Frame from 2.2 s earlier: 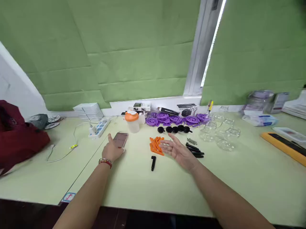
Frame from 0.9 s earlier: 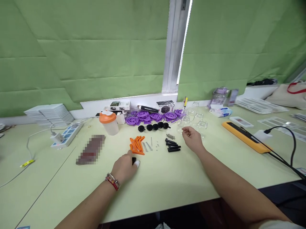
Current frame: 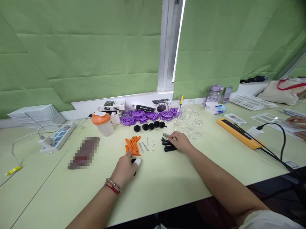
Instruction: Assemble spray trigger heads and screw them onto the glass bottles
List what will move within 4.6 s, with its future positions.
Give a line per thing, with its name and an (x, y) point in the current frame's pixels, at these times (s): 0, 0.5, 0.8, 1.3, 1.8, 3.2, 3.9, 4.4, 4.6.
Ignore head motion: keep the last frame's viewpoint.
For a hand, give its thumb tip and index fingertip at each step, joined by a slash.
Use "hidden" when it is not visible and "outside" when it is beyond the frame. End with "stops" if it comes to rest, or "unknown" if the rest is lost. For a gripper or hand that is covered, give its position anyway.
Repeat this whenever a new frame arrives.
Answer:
black L-shaped plastic sprayer part: (170, 149) (168, 149) (166, 151) (154, 157) (152, 158) (150, 156) (148, 152) stops
left hand: (138, 159)/(134, 160) (125, 152)/(122, 147) (139, 155)/(138, 146) (156, 160)/(156, 161) (154, 163)/(154, 163) (153, 160)/(153, 162) (151, 157)/(153, 155) stops
right hand: (169, 138)/(167, 140) (169, 152)/(167, 150) (165, 153)/(163, 153) (166, 137)/(164, 138) (167, 139)/(166, 139) (154, 157)/(151, 157) (167, 137)/(167, 137) stops

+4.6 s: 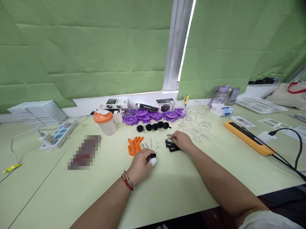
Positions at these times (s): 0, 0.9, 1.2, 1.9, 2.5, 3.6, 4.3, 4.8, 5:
small metal spring: hidden hidden hidden hidden (173, 136) (158, 153) (154, 152) stops
right hand: (173, 139)/(172, 140) (172, 137)/(171, 138) (172, 138)/(171, 138) (173, 137)/(171, 137) (175, 136)/(174, 139) (159, 155)/(153, 154) (155, 158)/(155, 155) stops

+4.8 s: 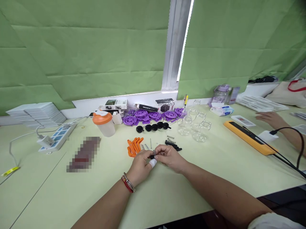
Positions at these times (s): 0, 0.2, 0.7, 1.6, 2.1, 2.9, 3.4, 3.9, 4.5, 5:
black L-shaped plastic sprayer part: (152, 156) (151, 156) (151, 156) (152, 156) (150, 155) (144, 167) stops
black L-shaped plastic sprayer part: hidden hidden hidden hidden (176, 150) (176, 150) (176, 150) (176, 150) (175, 150) (180, 155)
left hand: (155, 160)/(156, 159) (155, 160)/(156, 160) (155, 159)/(157, 157) (154, 160)/(156, 159) (152, 158)/(156, 156) (137, 156)/(135, 157) (138, 176)/(139, 167) (138, 177)/(140, 169) (145, 157)/(140, 159) (147, 157)/(142, 159)
right hand: (154, 158)/(155, 155) (154, 158)/(155, 155) (155, 158)/(153, 157) (157, 158)/(150, 154) (158, 162)/(149, 153) (143, 182)/(144, 162) (144, 184)/(144, 162) (145, 185)/(145, 160) (174, 148)/(174, 148) (184, 160)/(179, 155)

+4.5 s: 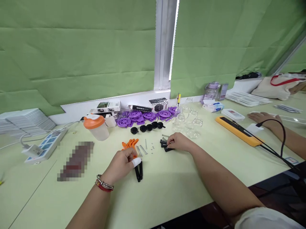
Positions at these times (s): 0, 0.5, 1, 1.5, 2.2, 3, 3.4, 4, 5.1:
black L-shaped plastic sprayer part: (169, 149) (174, 154) (155, 165) (153, 165) (153, 167) (152, 165) (150, 164) (150, 162) (148, 158)
left hand: (140, 159)/(135, 161) (142, 159)/(137, 161) (157, 169)/(160, 161) (156, 168)/(156, 168) (156, 170)/(156, 170) (155, 169)/(155, 170) (155, 167)/(153, 169) (153, 166)/(153, 167) (144, 159)/(150, 154)
right hand: (169, 147)/(169, 147) (179, 158)/(174, 154) (161, 171)/(158, 169) (169, 142)/(167, 142) (168, 144)/(164, 145) (164, 142)/(161, 144) (153, 164)/(150, 165) (155, 159)/(153, 161) (150, 165)/(152, 163)

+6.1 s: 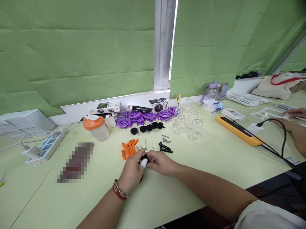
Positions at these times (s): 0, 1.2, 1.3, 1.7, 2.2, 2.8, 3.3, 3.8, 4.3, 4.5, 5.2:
black L-shaped plastic sprayer part: (145, 158) (147, 162) (147, 162) (146, 162) (145, 162) (145, 162) (145, 162) (145, 166) (143, 170) stops
small metal spring: hidden hidden hidden (165, 134) (147, 155) (150, 155) (148, 158) hidden hidden hidden hidden
left hand: (144, 161)/(147, 149) (149, 165)/(152, 162) (149, 165)/(152, 162) (150, 165)/(151, 162) (149, 163)/(151, 159) (149, 163)/(151, 164) (149, 163)/(153, 161) (145, 159)/(145, 153) (143, 162)/(146, 160) (143, 163)/(145, 161) (133, 174)/(137, 170)
right hand: (147, 165)/(148, 163) (168, 136)/(166, 136) (168, 137)/(167, 138) (166, 136)/(164, 131) (151, 157)/(142, 151) (151, 159)/(147, 153) (150, 161)/(147, 160) (150, 175)/(142, 157) (149, 179)/(147, 163) (146, 181)/(145, 163) (143, 181)/(144, 162)

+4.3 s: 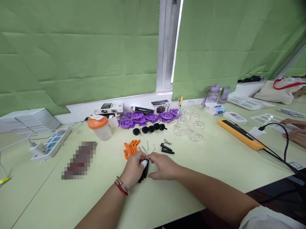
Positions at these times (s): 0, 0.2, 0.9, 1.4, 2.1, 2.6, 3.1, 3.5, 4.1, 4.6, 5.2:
black L-shaped plastic sprayer part: (140, 180) (140, 180) (138, 174) (141, 173) (143, 178) (143, 178) hidden hidden hidden hidden hidden
black L-shaped plastic sprayer part: (168, 151) (168, 151) (168, 151) (168, 151) (164, 153) (154, 160) (153, 163) (153, 164) (152, 164) stops
left hand: (145, 162)/(148, 160) (145, 163)/(147, 161) (135, 174)/(139, 170) (138, 174)/(140, 171) (142, 158)/(144, 153) (154, 161)/(156, 160) (156, 167)/(156, 168) (156, 167)/(155, 169) (156, 167)/(155, 168) (155, 166)/(153, 169) (154, 165)/(155, 166)
right hand: (151, 179)/(149, 163) (147, 181)/(147, 163) (145, 181)/(146, 162) (146, 180)/(145, 158) (168, 155)/(169, 156) (157, 156)/(155, 156) (165, 142)/(161, 143) (165, 143)/(161, 144) (162, 143)/(159, 144) (155, 160)/(152, 164) (156, 155)/(153, 155)

